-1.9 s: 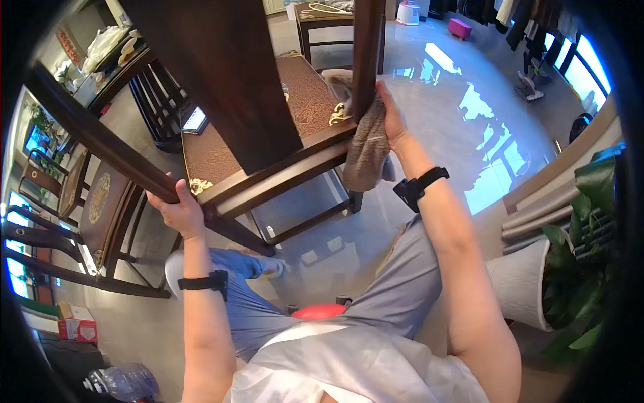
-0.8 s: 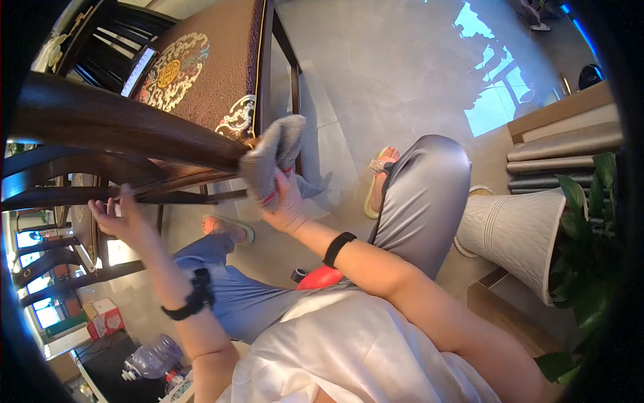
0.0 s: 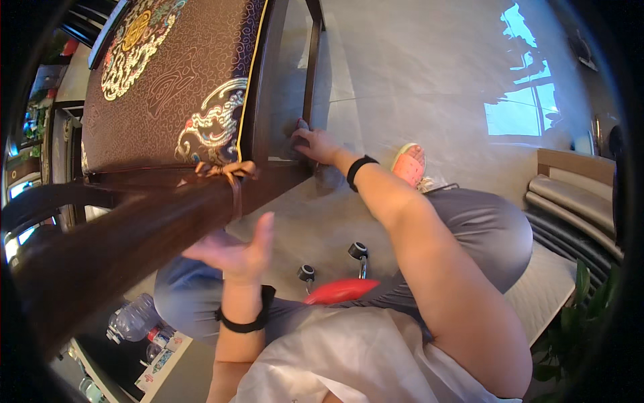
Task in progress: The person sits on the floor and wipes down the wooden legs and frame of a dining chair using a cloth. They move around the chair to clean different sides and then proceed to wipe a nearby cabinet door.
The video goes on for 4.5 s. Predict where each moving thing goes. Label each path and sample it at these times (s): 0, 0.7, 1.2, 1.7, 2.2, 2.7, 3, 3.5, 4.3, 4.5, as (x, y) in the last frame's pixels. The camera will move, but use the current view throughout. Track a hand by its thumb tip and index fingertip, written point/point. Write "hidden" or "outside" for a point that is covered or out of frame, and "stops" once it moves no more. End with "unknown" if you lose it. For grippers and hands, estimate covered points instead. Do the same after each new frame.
grey-brown cleaning cloth: (314, 161) (323, 58) (318, 159) (307, 112) (318, 65) outside outside outside outside outside
left hand: (262, 211)/(173, 203) (286, 215)/(242, 184) (278, 177)/(236, 168) (277, 162)/(212, 173) (264, 167)/(218, 167) (258, 178)/(216, 170) (263, 187)/(221, 175) (310, 255)/(295, 238) (287, 8)/outside outside
right hand: (297, 148)/(295, 135) (313, 31)/(317, 25) (300, 149)/(298, 137) (288, 146)/(296, 111) (273, 102)/(266, 67) outside outside outside outside outside

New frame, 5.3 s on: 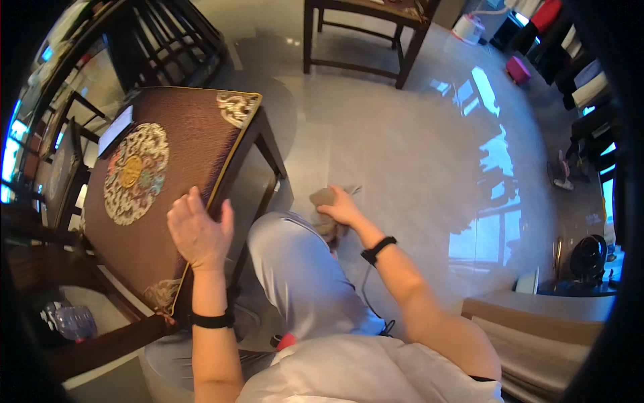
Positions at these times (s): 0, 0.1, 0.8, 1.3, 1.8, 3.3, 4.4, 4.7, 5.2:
grey-brown cleaning cloth: (328, 212) (340, 206) (361, 169) (340, 125) (325, 122) (431, 152) (482, 71) (492, 36) outside
left hand: (221, 202)/(194, 190) (226, 199)/(198, 186) (235, 210)/(202, 189) (234, 208)/(205, 191) (218, 209)/(195, 199) (239, 99)/(226, 100) (446, 31)/(436, 25) (441, 32)/(431, 29) (425, 18)/(419, 6)
right hand: (318, 207)/(328, 185) (331, 201)/(345, 179) (352, 179)/(369, 162) (334, 138)/(348, 118) (325, 135)/(331, 112) (435, 141)/(443, 136) (494, 62)/(497, 54) (500, 22)/(506, 11) unknown

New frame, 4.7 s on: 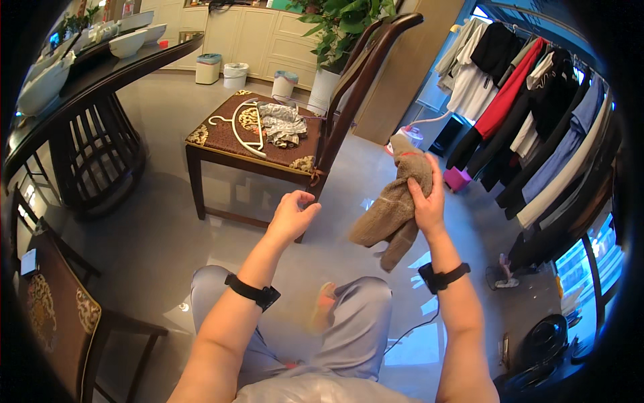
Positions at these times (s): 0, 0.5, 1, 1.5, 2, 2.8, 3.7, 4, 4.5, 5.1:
grey-brown cleaning cloth: (396, 207) (408, 63) (317, 161) (361, 188) (341, 175) (320, 203) (299, 214) (297, 235) (244, 228) (272, 235)
left hand: (322, 208)/(314, 200) (320, 174)/(314, 157) (306, 176)/(304, 160) (324, 184)/(321, 157) (322, 191)/(323, 160) (294, 183)/(300, 168) (245, 150)/(245, 144) (231, 144)/(230, 139) (226, 156)/(211, 136) (223, 160)/(223, 140)
right hand: (414, 182)/(431, 157) (409, 15)/(416, 2) (330, 174)/(325, 155) (378, 139)/(377, 138) (335, 142)/(331, 139) (305, 203)/(321, 194) (310, 223)/(302, 205) (300, 245)/(300, 231) (245, 241)/(252, 222) (278, 247)/(279, 228)

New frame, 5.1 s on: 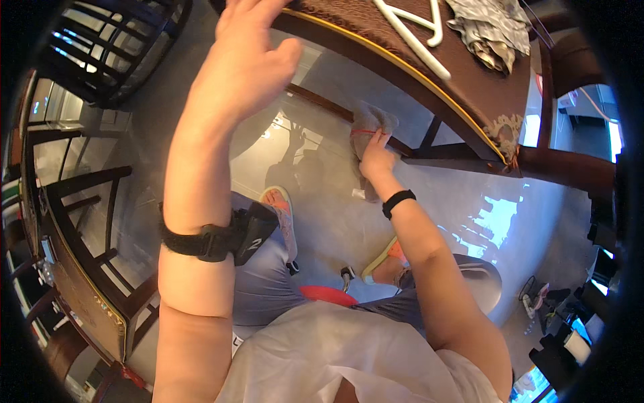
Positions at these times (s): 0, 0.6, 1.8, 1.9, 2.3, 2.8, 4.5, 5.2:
grey-brown cleaning cloth: (368, 136) (303, 129) (474, 173) (440, 164) (498, 187) (303, 108) (491, 163) (505, 104)
left hand: (295, 44)/outside (301, 32)/outside (394, 40)/outside (397, 42)/outside (368, 29)/outside outside (531, 177)/(535, 114) (526, 166)/(524, 122)
right hand: (370, 159)/(383, 130) (304, 111)/(296, 87) (469, 162)/(511, 170) (437, 170)/(470, 156) (486, 197)/(525, 186) (360, 154)/(306, 137) (493, 171)/(517, 141) (504, 101)/(509, 75)

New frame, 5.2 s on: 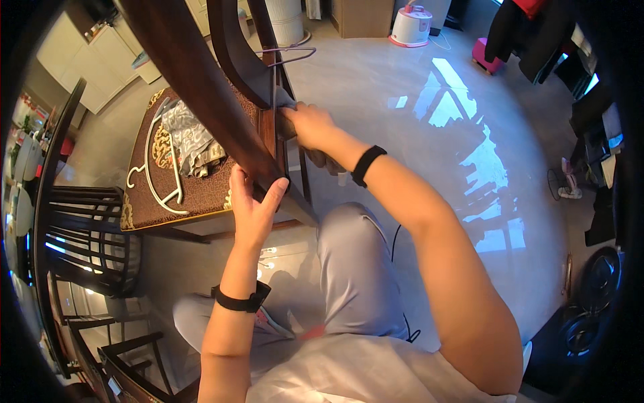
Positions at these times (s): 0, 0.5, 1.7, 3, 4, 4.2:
grey-brown cleaning cloth: (302, 131) (324, 129) (321, 80) (294, 41) outside hidden
thin purple wire hanger: (276, 56) (276, 56) (276, 56) (125, 175) (160, 177) (160, 177)
left hand: (283, 180)/(257, 160) (282, 178)/(252, 163) (276, 170)/(254, 167) (117, 162)/(123, 158) (162, 102)/(185, 83) (175, 83)/(201, 73)
right hand: (299, 131)/(283, 112) (324, 121)/(317, 99) (317, 54)/(308, 52) (293, 25)/(290, 7) unknown

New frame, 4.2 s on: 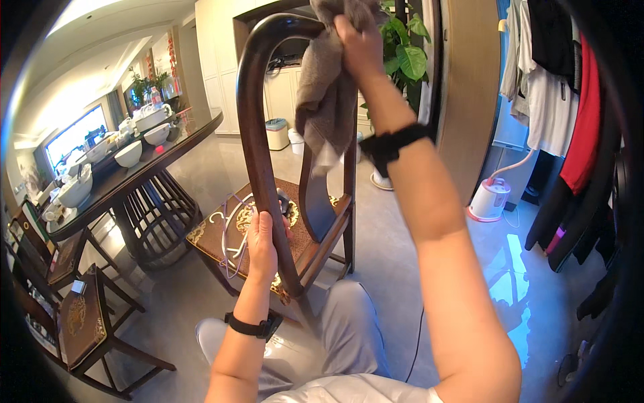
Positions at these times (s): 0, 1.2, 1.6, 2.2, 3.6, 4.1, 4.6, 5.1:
grey-brown cleaning cloth: (328, 86) (291, 104) (358, 66) (353, 116) (372, 205) (322, 174) (326, 199) (339, 276)
left hand: (264, 210)/(281, 208) (254, 225)/(278, 217) (315, 243)/(282, 217) (345, 213)/(303, 183) (329, 244)/(299, 226) (319, 245)/(301, 223) (315, 247)/(295, 223) (318, 245)/(291, 222)
right hand: (339, 27)/(353, 7) (252, 26)/(225, 18) (354, 23)/(343, 17) (349, 85)/(342, 92) (369, 194)/(369, 173) (311, 204)/(318, 176) (330, 224)/(329, 197) (343, 271)/(317, 263)

